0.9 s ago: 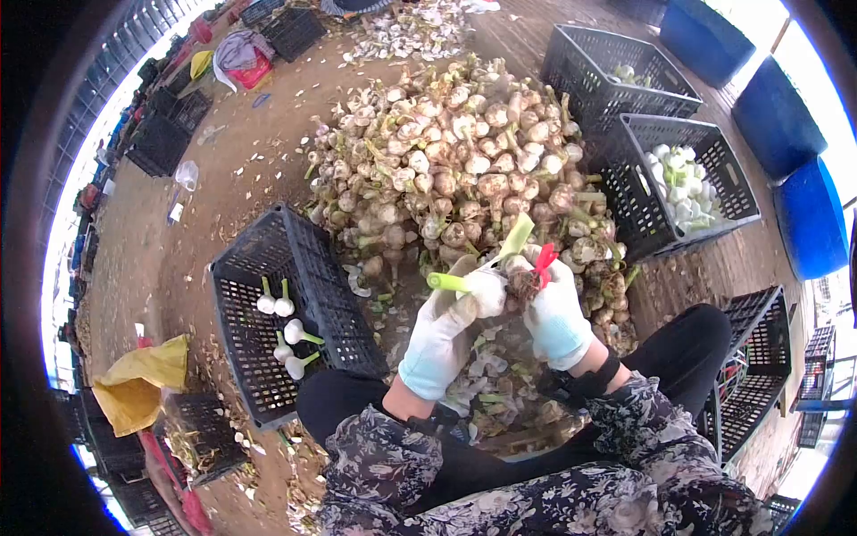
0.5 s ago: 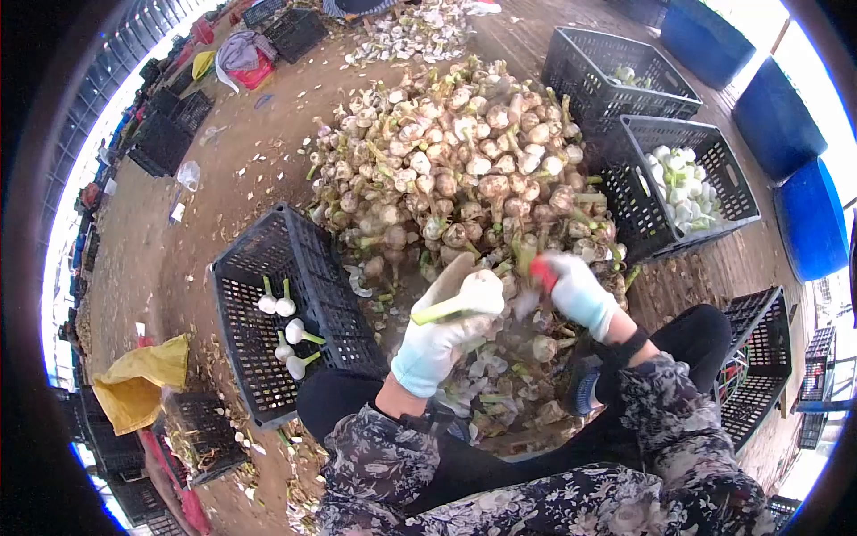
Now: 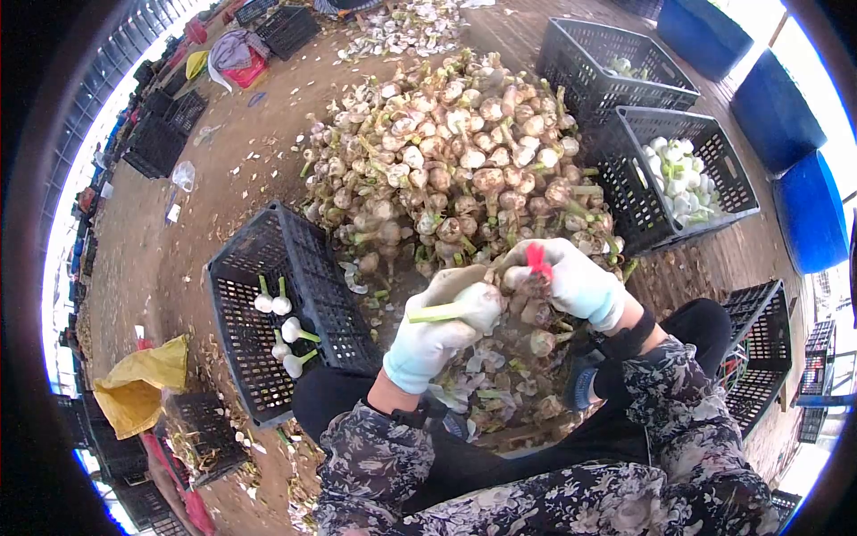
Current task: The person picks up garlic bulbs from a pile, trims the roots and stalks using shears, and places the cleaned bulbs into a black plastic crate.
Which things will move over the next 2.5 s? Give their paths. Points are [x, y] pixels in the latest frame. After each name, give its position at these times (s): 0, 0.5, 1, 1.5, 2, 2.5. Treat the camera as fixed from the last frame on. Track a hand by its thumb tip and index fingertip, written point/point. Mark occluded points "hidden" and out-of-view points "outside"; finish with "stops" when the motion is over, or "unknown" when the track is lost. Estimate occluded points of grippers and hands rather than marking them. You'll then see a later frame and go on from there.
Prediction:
white garlic bulb with green stalk: [474, 307] [479, 300] [477, 293] [457, 295] [444, 301] [441, 300]
red-handled cutting tool: [537, 263] [505, 310] [511, 306] [494, 321] [464, 337] [457, 338]
left hand: [477, 335]/[481, 274] [485, 328]/[475, 270] [473, 326]/[474, 268] [453, 287]/[460, 260] [425, 279]/[426, 261] [421, 283]/[418, 268]
right hand: [505, 274]/[505, 282] [504, 297]/[504, 280] [499, 295]/[507, 280] [493, 302]/[494, 291] [457, 322]/[473, 305] [455, 321]/[467, 300]

